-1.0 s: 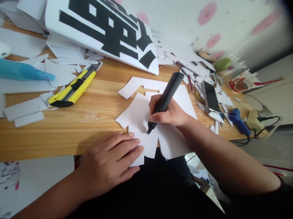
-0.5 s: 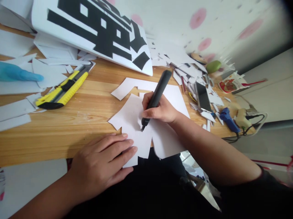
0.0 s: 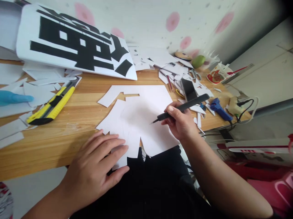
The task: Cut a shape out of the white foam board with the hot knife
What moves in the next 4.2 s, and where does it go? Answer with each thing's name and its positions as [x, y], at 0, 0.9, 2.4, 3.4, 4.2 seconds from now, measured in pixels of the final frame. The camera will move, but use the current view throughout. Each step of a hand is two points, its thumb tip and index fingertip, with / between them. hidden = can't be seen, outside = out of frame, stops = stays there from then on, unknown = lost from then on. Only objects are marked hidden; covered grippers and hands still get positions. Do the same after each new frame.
black hot knife: [182, 108] [208, 137] [187, 138] [186, 141] [174, 107]
large notched white foam board: [139, 119] [142, 116] [141, 114] [142, 113] [139, 112]
left hand: [123, 160]/[128, 149] [122, 158]/[138, 140] [135, 143]/[147, 132] [131, 141]/[146, 132] [134, 141]/[146, 132]
right hand: [166, 106]/[169, 112] [179, 132]/[184, 133] [159, 129]/[165, 127] [160, 133]/[163, 132] [154, 109]/[159, 115]

